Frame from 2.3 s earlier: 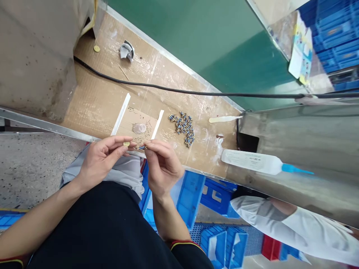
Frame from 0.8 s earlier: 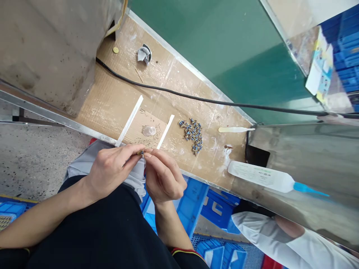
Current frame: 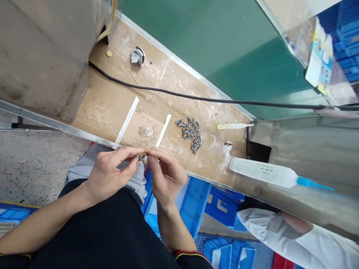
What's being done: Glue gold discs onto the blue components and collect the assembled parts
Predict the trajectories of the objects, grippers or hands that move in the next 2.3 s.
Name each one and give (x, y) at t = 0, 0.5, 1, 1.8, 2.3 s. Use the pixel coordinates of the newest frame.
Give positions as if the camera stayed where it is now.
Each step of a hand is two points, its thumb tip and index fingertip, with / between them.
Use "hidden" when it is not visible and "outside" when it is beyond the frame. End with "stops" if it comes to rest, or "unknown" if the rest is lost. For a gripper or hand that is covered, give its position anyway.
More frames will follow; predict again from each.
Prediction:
small gold disc: (141, 157) (151, 163) (163, 164) hidden hidden
small blue and metal component: (142, 161) (152, 166) (163, 168) hidden hidden
left hand: (136, 157)/(145, 152) (146, 161)/(160, 155) (168, 165)/(164, 152) (162, 178)/(156, 159) (157, 176)/(151, 157)
right hand: (149, 157)/(148, 154) (154, 161)/(154, 162) (164, 166)/(166, 163) (188, 163)/(187, 165) (189, 162)/(188, 164)

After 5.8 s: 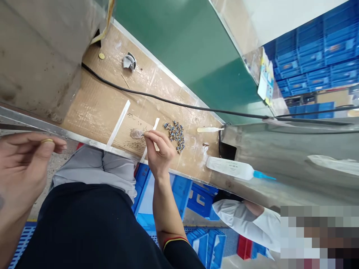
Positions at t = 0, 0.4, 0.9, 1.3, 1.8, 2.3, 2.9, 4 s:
small gold disc: (48, 140) (68, 141) (69, 142) (70, 143) (83, 147) (117, 152) (122, 157) hidden
small blue and metal component: (142, 135) (142, 134) (144, 135) (143, 134) (144, 135) (141, 151) (127, 157) hidden
left hand: (61, 141)/(58, 144) (75, 142)/(72, 135) (75, 143)/(75, 137) (76, 144)/(75, 137) (89, 148)/(89, 140) (119, 155)/(122, 145) (122, 159)/(128, 150) (122, 164)/(130, 156)
right hand: (148, 136)/(143, 135) (148, 137)/(141, 135) (150, 136)/(144, 136) (150, 136)/(143, 136) (150, 137)/(143, 136) (146, 152)/(145, 151) (133, 157)/(130, 157) (130, 167)/(128, 167)

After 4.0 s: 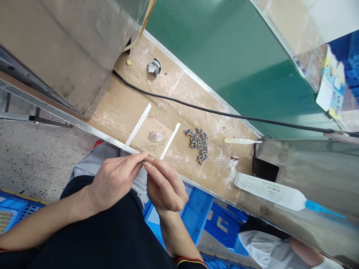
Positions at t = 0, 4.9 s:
left hand: (141, 162)/(149, 156) (139, 162)/(141, 149)

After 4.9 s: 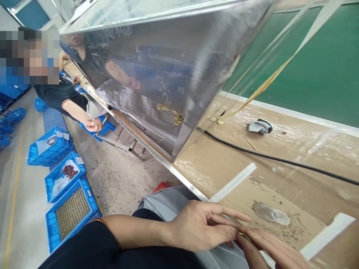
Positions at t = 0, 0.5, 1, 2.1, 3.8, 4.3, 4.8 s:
left hand: (247, 235)/(248, 219) (247, 236)/(254, 222) (254, 234)/(260, 242) (277, 239)/(274, 231) (148, 113)/(154, 109) unknown

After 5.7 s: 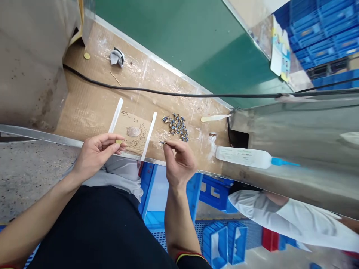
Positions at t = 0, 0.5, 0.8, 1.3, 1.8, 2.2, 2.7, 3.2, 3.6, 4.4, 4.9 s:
small gold disc: (119, 142) (115, 140) (117, 142) (117, 144) (117, 142) (115, 142) (114, 141) (121, 146) (125, 150) (125, 153) (126, 156)
small blue and metal component: (163, 142) (139, 133) (137, 134) (138, 134) (138, 134) (138, 134) (139, 134) (141, 143) (129, 151) (127, 153) (127, 156)
left hand: (123, 143)/(125, 139) (120, 140)/(120, 137) (119, 142)/(122, 142) (121, 146)/(118, 145) (119, 144)/(123, 139) (119, 143)/(120, 140) (120, 142)/(122, 138) (125, 149)/(125, 141) (129, 153)/(131, 145) (126, 157)/(132, 148) (122, 158)/(133, 152)
right hand: (167, 145)/(166, 144) (145, 134)/(139, 133) (144, 136)/(136, 134) (143, 136)/(135, 134) (145, 134)/(138, 134) (146, 134)/(138, 134) (147, 136)/(138, 135) (148, 145)/(143, 144) (135, 153)/(130, 151) (135, 156)/(128, 153) (133, 161)/(127, 159)

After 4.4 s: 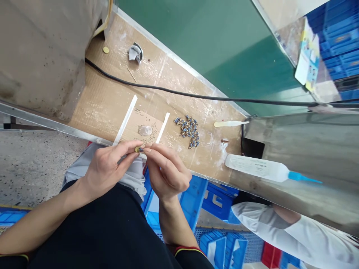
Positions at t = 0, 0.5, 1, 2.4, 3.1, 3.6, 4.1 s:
small gold disc: (137, 149) (139, 153) (141, 157) (170, 173) hidden hidden hidden
small blue and metal component: (141, 149) (140, 153) (143, 159) hidden hidden hidden hidden
left hand: (139, 154)/(145, 145) (135, 155)/(146, 149) (136, 156)/(144, 152) (173, 174)/(167, 155) (162, 173)/(154, 155) (166, 171)/(156, 154) (158, 168)/(151, 153)
right hand: (148, 154)/(143, 150) (145, 158)/(143, 156) (145, 165)/(149, 160) (173, 175)/(169, 172) (188, 161)/(190, 163) (186, 161)/(188, 163) unknown

